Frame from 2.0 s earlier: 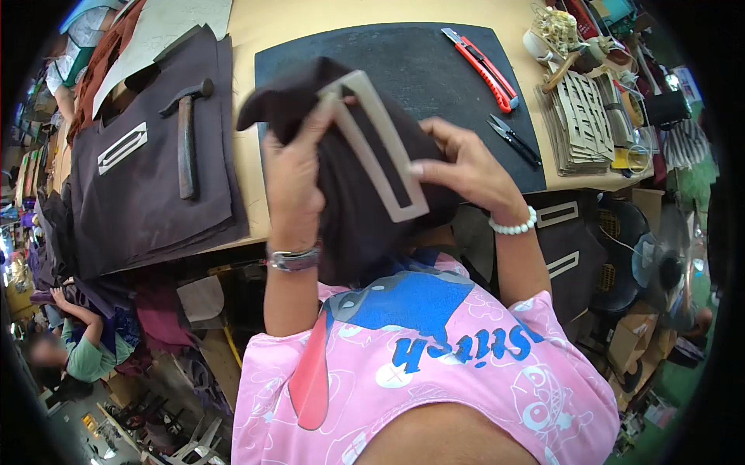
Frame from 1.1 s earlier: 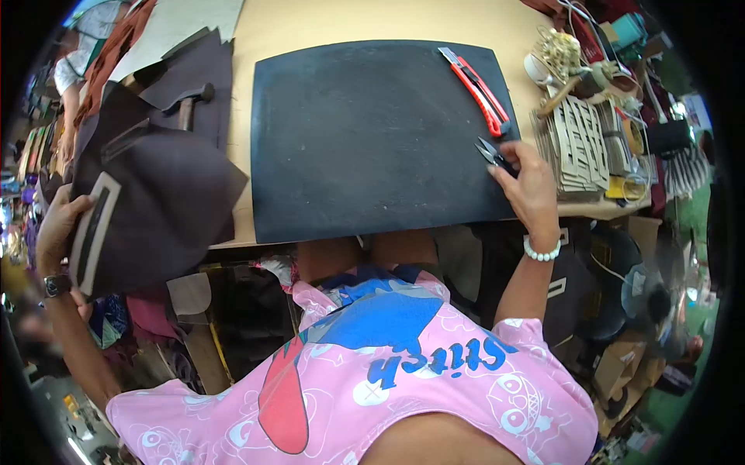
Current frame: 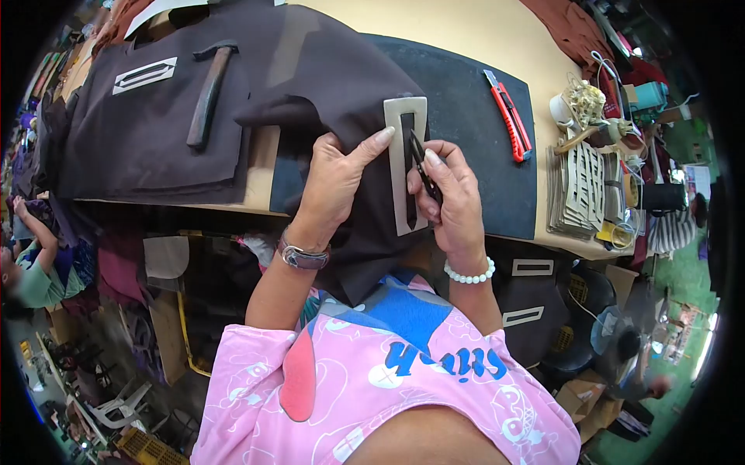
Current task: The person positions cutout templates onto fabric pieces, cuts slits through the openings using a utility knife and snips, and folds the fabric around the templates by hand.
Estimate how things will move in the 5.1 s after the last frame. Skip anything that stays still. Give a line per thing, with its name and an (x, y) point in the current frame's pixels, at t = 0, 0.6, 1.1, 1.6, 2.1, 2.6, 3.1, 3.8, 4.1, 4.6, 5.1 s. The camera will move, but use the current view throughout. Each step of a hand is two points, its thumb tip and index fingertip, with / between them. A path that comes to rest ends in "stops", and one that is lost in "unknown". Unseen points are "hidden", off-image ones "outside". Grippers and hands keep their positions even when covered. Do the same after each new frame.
dark brown fabric panel with slotted template: (355, 122) (362, 132) (352, 130) (353, 130) (351, 129) (357, 138) (390, 171) (392, 174) (390, 177) (380, 169) (380, 188)
black thread snips: (425, 169) (423, 167) (416, 167) (411, 166) (409, 162) (419, 167) (467, 178) (508, 189) stops
left hand: (388, 132)/(386, 125) (388, 145)/(389, 141) (385, 129)/(384, 120) (382, 130)/(382, 120) (387, 120)/(378, 103) (396, 132)/(396, 127) (400, 123)/(396, 110) (416, 142)/(415, 128) (413, 146)/(414, 135) (365, 106)/(362, 93) (388, 162)/(400, 136)
right hand: (431, 150)/(421, 151) (424, 150)/(425, 152) (419, 151)/(419, 153) (415, 152)/(414, 154) (424, 154)/(419, 162) (432, 148)/(429, 156) (466, 160)/(475, 155) (430, 144)/(436, 143) (418, 120)/(422, 121) (438, 189)/(444, 156) (443, 193)/(447, 156)

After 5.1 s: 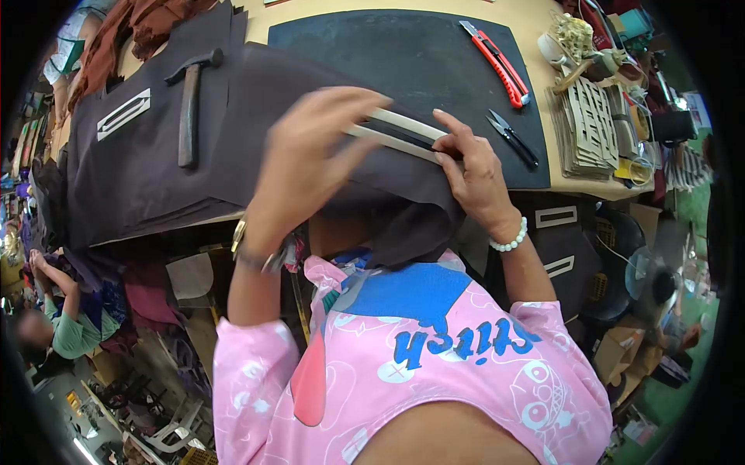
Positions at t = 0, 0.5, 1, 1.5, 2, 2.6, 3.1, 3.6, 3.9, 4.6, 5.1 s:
dark brown fabric panel with slotted template: (372, 163) (369, 162) (367, 168) (344, 157) (339, 159) (340, 162) (333, 156) (334, 161) (335, 160) (357, 30) (403, 84)
left hand: (372, 134)/(377, 104) (393, 143)/(403, 133) (391, 143)/(399, 136) (341, 130)/(335, 106) (344, 132)/(324, 110) (341, 146)/(319, 120) (333, 132)/(314, 120) (333, 133)/(316, 124) (334, 135)/(316, 124) (374, 86)/(390, 57) (407, 129)/(401, 115)
right hand: (443, 155)/(438, 115) (457, 166)/(453, 146) (437, 144)/(451, 105) (363, 123)/(367, 78) (356, 120)/(383, 65) (334, 96)/(353, 76) (357, 115)/(360, 97) (355, 123)/(356, 86) (354, 78)/(367, 52) (528, 45)/(555, 43) (429, 119)/(427, 109)

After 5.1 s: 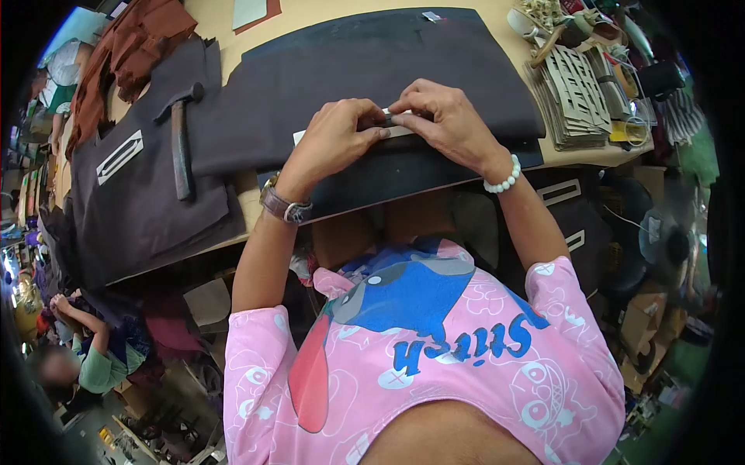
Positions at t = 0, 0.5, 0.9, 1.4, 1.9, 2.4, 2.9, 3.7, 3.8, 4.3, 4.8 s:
dark brown fabric panel with slotted template: (372, 87) (367, 91) (347, 98) (315, 117) (331, 92) (324, 104) (149, 111) (61, 133) (80, 157) (140, 187) (136, 184)
left hand: (384, 131)/(377, 117) (368, 139)/(372, 129) (351, 148)/(348, 138) (313, 166)/(301, 155) (287, 171)/(280, 138) (281, 62)/(280, 56) (83, 149)/(86, 139) (29, 224)/(23, 223) (53, 238)/(41, 231) (98, 257)/(91, 256) (125, 141)/(108, 145)
right hand: (404, 117)/(400, 107) (413, 143)/(406, 128) (374, 127)/(372, 92) (328, 144)/(316, 109) (310, 180)/(292, 115) (290, 55)/(289, 27) outside (128, 23)/(124, 12) (140, 70)/(133, 57) (181, 179)/(176, 157) (151, 112)/(151, 94)

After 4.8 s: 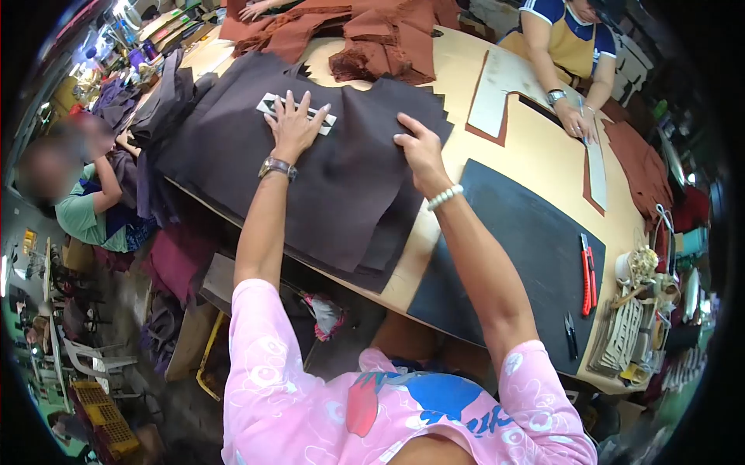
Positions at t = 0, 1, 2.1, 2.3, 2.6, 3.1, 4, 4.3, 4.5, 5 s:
dark brown fabric panel with slotted template: (566, 424) (566, 424) (566, 424) (566, 424) (566, 424) (542, 449) (579, 435) (566, 379) (544, 361) (535, 376)
left hand: (325, 110)/(304, 92) (368, 114)/(333, 95) (367, 115)/(335, 95) (368, 114)/(335, 97) (362, 113)/(330, 94) (411, 140)/(396, 105) (555, 309)/(578, 277) (580, 371)/(582, 352) (579, 321)/(577, 331) (556, 359)/(543, 360)
right hand: (394, 132)/(397, 114) (381, 165)/(405, 146) (389, 151)/(406, 129) (385, 163)/(409, 143) (398, 295)/(408, 271) (562, 414)/(566, 418) (627, 441)/(640, 429) (619, 357)/(630, 338) (599, 338)/(604, 331) (586, 363)/(592, 361)

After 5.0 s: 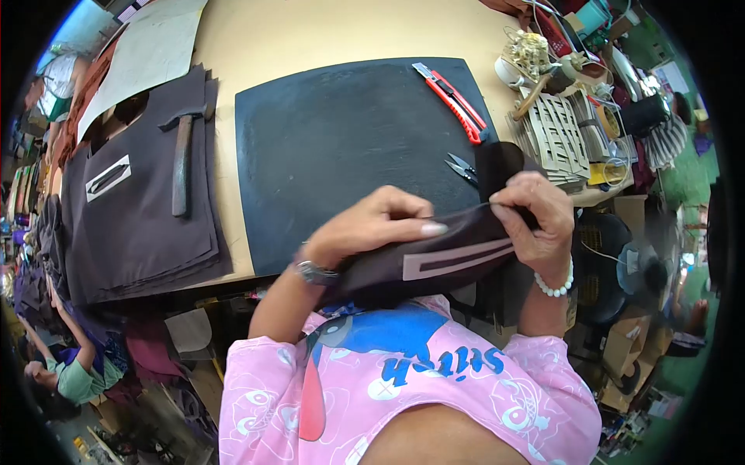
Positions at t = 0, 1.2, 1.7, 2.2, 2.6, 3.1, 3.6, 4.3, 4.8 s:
dark brown fabric panel with slotted template: (442, 256) (315, 178) (320, 176) (329, 177) stops
black thread snips: (463, 170) (463, 170) (532, 160) (495, 185) (479, 178) stops
red utility knife: (452, 102) (452, 102) (452, 102) (452, 102) (449, 96) (380, 135) (356, 148) (331, 128) (346, 135)
left hand: (429, 233)/(417, 240) (411, 222)/(393, 175) (471, 247)/(470, 207) (413, 227)/(394, 182) (356, 169)/(305, 124) (361, 181)/(302, 127) unknown
right hand: (488, 213)/(494, 207) (491, 173)/(494, 164) (523, 186)/(532, 176) (495, 201)/(504, 195) (464, 113)/(481, 106) (387, 153)/(383, 124) (368, 162)/(352, 135) (353, 141)/(341, 123) (359, 146)/(344, 127)

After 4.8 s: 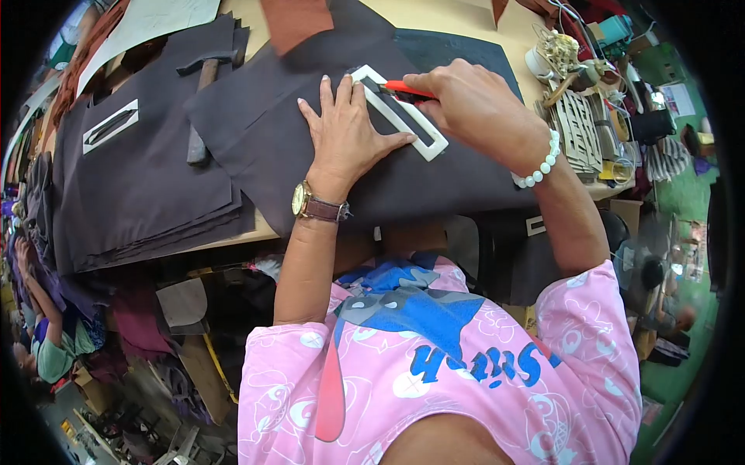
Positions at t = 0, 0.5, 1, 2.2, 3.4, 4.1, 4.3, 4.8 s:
dark brown fabric panel with slotted template: (361, 134) (361, 134) (361, 134) (362, 149) (372, 145) (373, 149) stops
black thread snips: (515, 155) (515, 155) (515, 155) (417, 133) (423, 144) (415, 145) (412, 148) (423, 156)
red utility knife: (410, 90) (449, 131) (510, 87) (499, 82) stops
right hand: (427, 100)/(410, 81) (471, 149)/(455, 124) (515, 85)/(516, 92) (412, 103)/(396, 100) (432, 124)/(423, 130) (425, 127)/(420, 135) (420, 132)/(417, 138) (429, 136)/(425, 143)

